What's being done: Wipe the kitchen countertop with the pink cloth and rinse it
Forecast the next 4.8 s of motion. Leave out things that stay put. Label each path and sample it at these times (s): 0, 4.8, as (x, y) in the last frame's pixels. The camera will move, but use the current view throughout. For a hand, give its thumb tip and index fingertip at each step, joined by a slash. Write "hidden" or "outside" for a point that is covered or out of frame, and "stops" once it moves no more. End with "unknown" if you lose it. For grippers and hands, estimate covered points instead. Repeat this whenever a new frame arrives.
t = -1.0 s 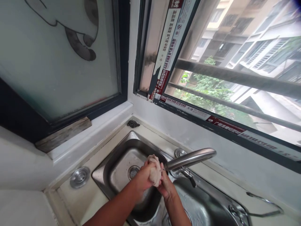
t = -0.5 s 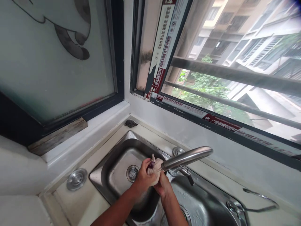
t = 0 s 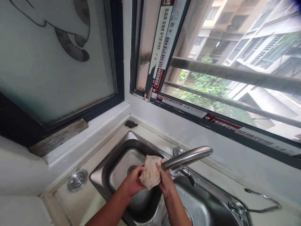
right hand: (155, 166)/(157, 160) (182, 185)/(190, 179)

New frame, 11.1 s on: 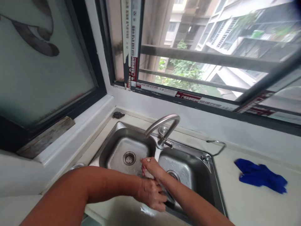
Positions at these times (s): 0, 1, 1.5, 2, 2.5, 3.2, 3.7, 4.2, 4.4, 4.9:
pink cloth: (149, 173) outside hidden hidden hidden hidden hidden hidden hidden hidden
left hand: (164, 210)/(156, 206) outside unknown
right hand: (138, 158)/(144, 166) outside unknown

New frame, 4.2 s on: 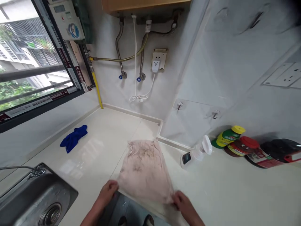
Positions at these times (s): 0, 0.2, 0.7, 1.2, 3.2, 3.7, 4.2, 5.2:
pink cloth: (145, 175) (146, 173) (146, 170) (146, 169) (143, 167) (142, 177) (144, 179) (148, 181)
left hand: (119, 182)/(115, 182) (116, 170)/(118, 170) (132, 154)/(139, 156) (144, 168)/(145, 161) unknown
right hand: (173, 193)/(177, 201) (173, 183)/(172, 182) (160, 153)/(151, 151) (149, 173)/(146, 164) (151, 151)/(145, 154) (153, 155)/(146, 157) (172, 187)/(166, 189) unknown

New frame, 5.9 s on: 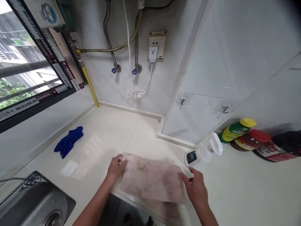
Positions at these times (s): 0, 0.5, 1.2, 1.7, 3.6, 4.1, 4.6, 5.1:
pink cloth: (151, 184) (153, 172) (137, 152) (105, 180) (213, 155) (185, 168) (212, 181) (245, 196)
white spray bottle: (202, 153) (202, 153) (202, 153) (202, 153) (181, 147) (153, 137) (151, 138) (167, 133)
left hand: (127, 160)/(125, 159) (144, 171)/(144, 159) (121, 205)/(123, 194) (101, 210)/(107, 203) (186, 156)/(180, 156) (160, 146)/(153, 146) (156, 148)/(148, 148) (167, 145)/(161, 140)
right hand: (184, 172)/(189, 170) (162, 168)/(167, 160) (136, 140)/(139, 134) (91, 187)/(94, 172) (205, 149)/(201, 141) (173, 160)/(173, 149) unknown

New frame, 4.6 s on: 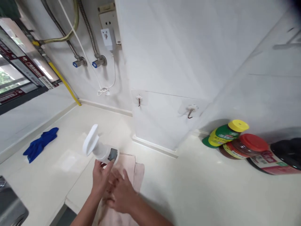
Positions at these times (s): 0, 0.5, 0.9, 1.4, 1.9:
pink cloth: (183, 197) (220, 221) outside (98, 198) (111, 203)
white spray bottle: (102, 149) (132, 141) (134, 141) (130, 144) (130, 144)
left hand: (113, 160)/(108, 159) (135, 153)/(131, 147) (137, 157)/(128, 145) outside/(59, 222) outside/(79, 222)

